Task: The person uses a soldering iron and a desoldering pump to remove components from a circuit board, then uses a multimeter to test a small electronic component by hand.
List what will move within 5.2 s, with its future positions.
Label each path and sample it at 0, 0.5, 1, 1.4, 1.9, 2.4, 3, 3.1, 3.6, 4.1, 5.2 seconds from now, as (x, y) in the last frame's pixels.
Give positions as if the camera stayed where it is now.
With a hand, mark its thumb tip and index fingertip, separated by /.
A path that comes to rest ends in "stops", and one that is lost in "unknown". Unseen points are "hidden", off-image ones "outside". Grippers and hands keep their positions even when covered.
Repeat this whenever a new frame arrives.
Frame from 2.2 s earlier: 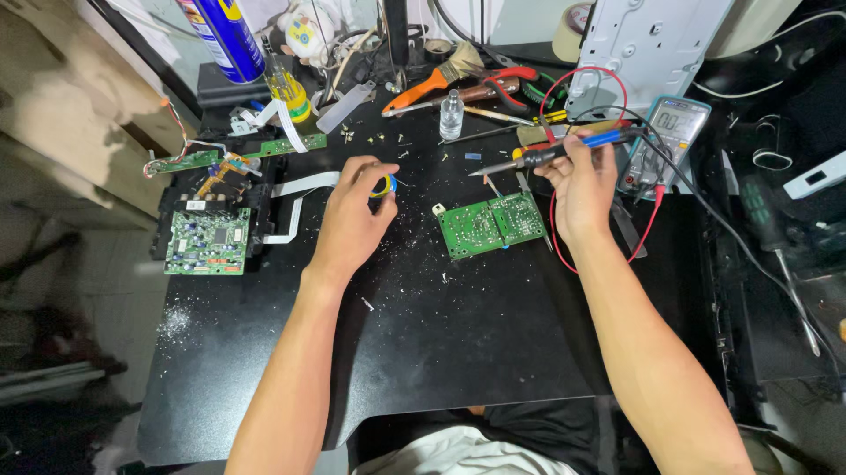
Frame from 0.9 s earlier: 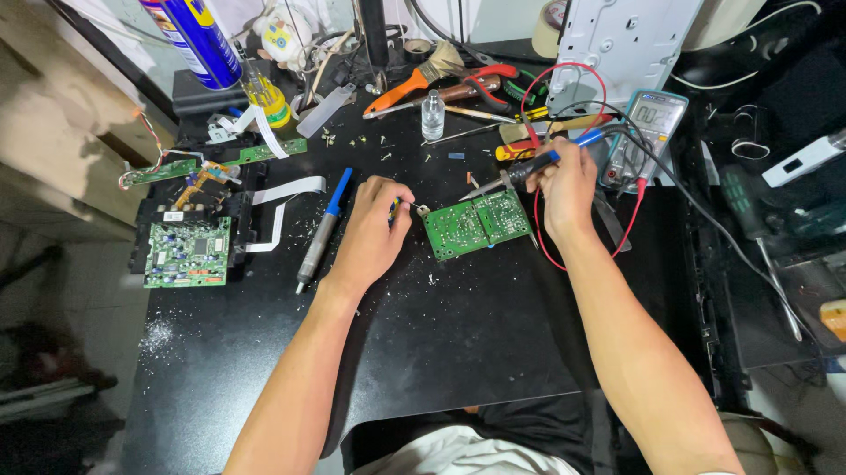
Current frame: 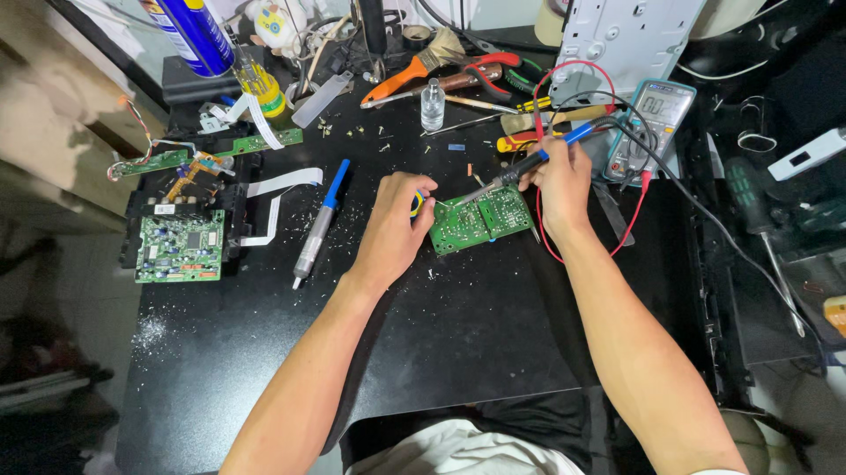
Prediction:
blue and yellow solder wire spool: (415, 205) (416, 205) (417, 207) (415, 202) (415, 203) (416, 201) (379, 186) (379, 189) (374, 200) (367, 198) (367, 198)
blue and silver desoldering pump: (321, 223) (321, 223) (321, 223) (321, 223) (321, 223) (321, 223) (321, 223) (321, 223) (321, 212) (322, 201) (320, 163)
left hand: (433, 204)/(431, 186) (435, 205)/(433, 187) (436, 207)/(433, 187) (432, 203)/(428, 181) (432, 202)/(429, 180) (434, 201)/(431, 181) (384, 202)/(386, 161) (383, 205)/(384, 167) (379, 195)/(372, 169) (330, 204)/(321, 171) (306, 141)/(321, 121)

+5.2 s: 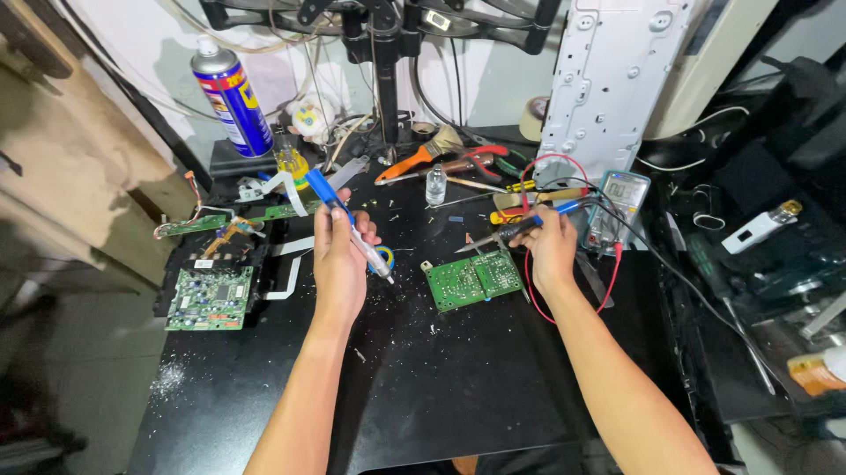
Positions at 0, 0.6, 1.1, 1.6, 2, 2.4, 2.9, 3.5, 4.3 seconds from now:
blue and silver desoldering pump: (350, 227) (403, 214) (393, 221) (392, 225) (396, 225) (398, 226) (401, 225) (431, 223) (292, 224)
left hand: (338, 209)/(350, 194) (395, 197)/(409, 191) (389, 213)/(386, 203) (383, 216)/(380, 206) (388, 217)/(386, 206) (391, 219)/(389, 209) (399, 220)/(394, 209) (443, 222)/(432, 209) (249, 204)/(293, 218)

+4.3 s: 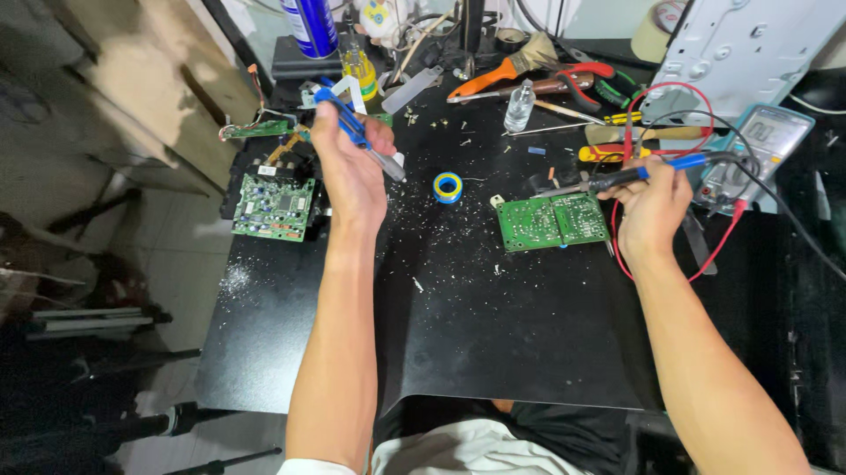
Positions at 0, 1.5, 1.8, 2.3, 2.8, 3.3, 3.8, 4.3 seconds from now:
blue and silver desoldering pump: (361, 137) (351, 137) (353, 137) (412, 132) (465, 146) (475, 152) (477, 153) (482, 153)
left hand: (315, 110)/(361, 132) (346, 125)/(356, 126) (340, 120)/(358, 129) (413, 122)/(413, 104) (462, 140)/(462, 127) (475, 146)/(472, 135) (479, 149)/(475, 137) (487, 149)/(482, 137)

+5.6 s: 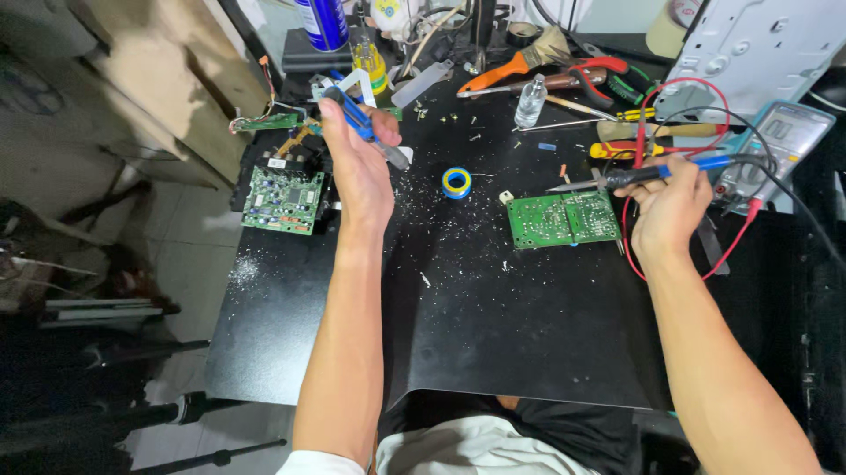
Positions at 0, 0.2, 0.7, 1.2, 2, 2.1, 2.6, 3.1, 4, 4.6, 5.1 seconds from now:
blue and black soldering iron: (649, 173) (647, 173) (647, 177) (637, 179) (636, 178) (635, 178) (636, 177) (635, 177) (648, 175) (670, 156) (673, 135)
blue and silver desoldering pump: (368, 132) (371, 131) (398, 124) (484, 142) (494, 146) (496, 148) (504, 150) (517, 155) (381, 131) (429, 132) (430, 194)
left hand: (316, 107)/(367, 119) (364, 114)/(379, 123) (400, 116)/(404, 103) (480, 137)/(483, 126) (492, 144)/(495, 130) (495, 145)/(494, 132) (505, 148)/(503, 135) (526, 158)/(524, 147) (352, 105)/(384, 126) (439, 132)/(432, 133) (475, 164)/(453, 134)
right hand: (679, 156)/(669, 156) (678, 158)/(667, 156) (675, 159)/(660, 162) (669, 160)/(651, 164) (663, 161)/(651, 162) (664, 162)/(650, 162) (665, 159)/(651, 160) (663, 160)/(650, 160) (680, 159)/(669, 161) (709, 141)/(694, 144) (681, 149)/(682, 133)

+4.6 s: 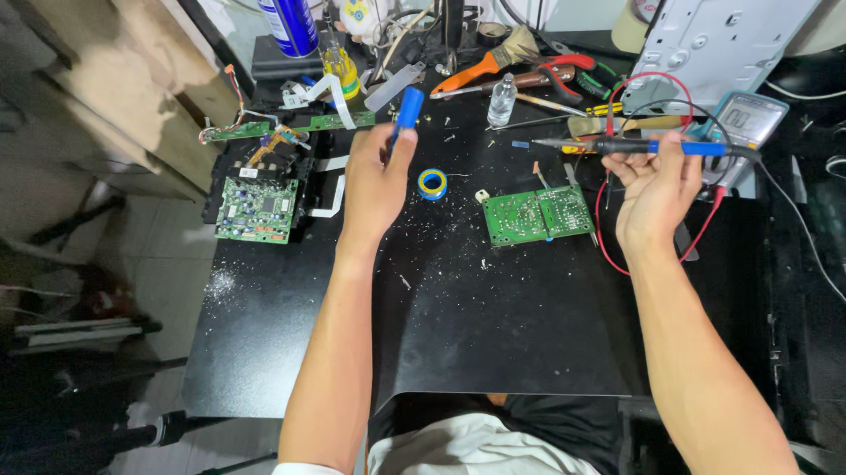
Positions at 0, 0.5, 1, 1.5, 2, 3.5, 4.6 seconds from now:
blue and black soldering iron: (640, 146) (640, 126) (638, 126) (680, 115) (595, 134) (593, 138) (616, 123)
blue and silver desoldering pump: (400, 132) (406, 195) stops
green and brown circuit board: (537, 216) (537, 216) (548, 213) (535, 152) (521, 150) (517, 152) (519, 163)
left hand: (411, 132)/(405, 134) (450, 163)/(426, 134) (536, 247)/(538, 173) (501, 168)/(526, 156) (490, 160)/(527, 154) (490, 152)/(522, 157) (480, 153)/(544, 164)
right hand: (675, 131)/(661, 134) (648, 139)/(648, 124) (626, 144)/(625, 128) (592, 159)/(653, 128) (546, 186)/(573, 158) (542, 182)/(571, 158) (534, 218)/(600, 139)

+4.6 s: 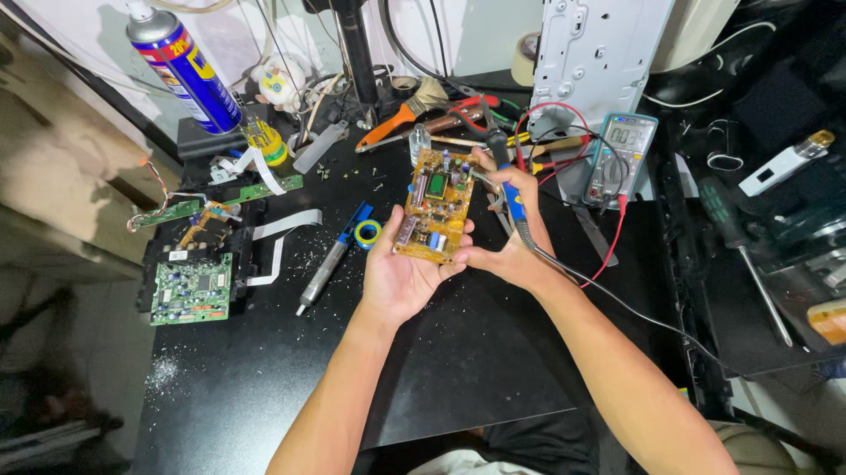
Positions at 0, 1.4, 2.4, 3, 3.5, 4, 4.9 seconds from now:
blue and black soldering iron: (504, 164) (499, 167) (492, 175) (491, 175) (489, 177) (481, 179) (489, 177)
green and brown circuit board: (435, 207) (462, 230) (459, 232) (461, 234) (458, 235) (452, 238) (460, 234)
left hand: (393, 206)/(453, 207) (455, 238)/(456, 227) (453, 242)/(457, 222) (456, 242)/(456, 228) (453, 246)/(450, 223) (450, 250)/(453, 224) (449, 242)/(448, 220)
right hand: (453, 258)/(494, 180) (449, 281)/(482, 179) (448, 276)/(478, 187) (451, 274)/(478, 186) (449, 275)/(475, 186) (446, 279)/(468, 192) (445, 278)/(475, 187)

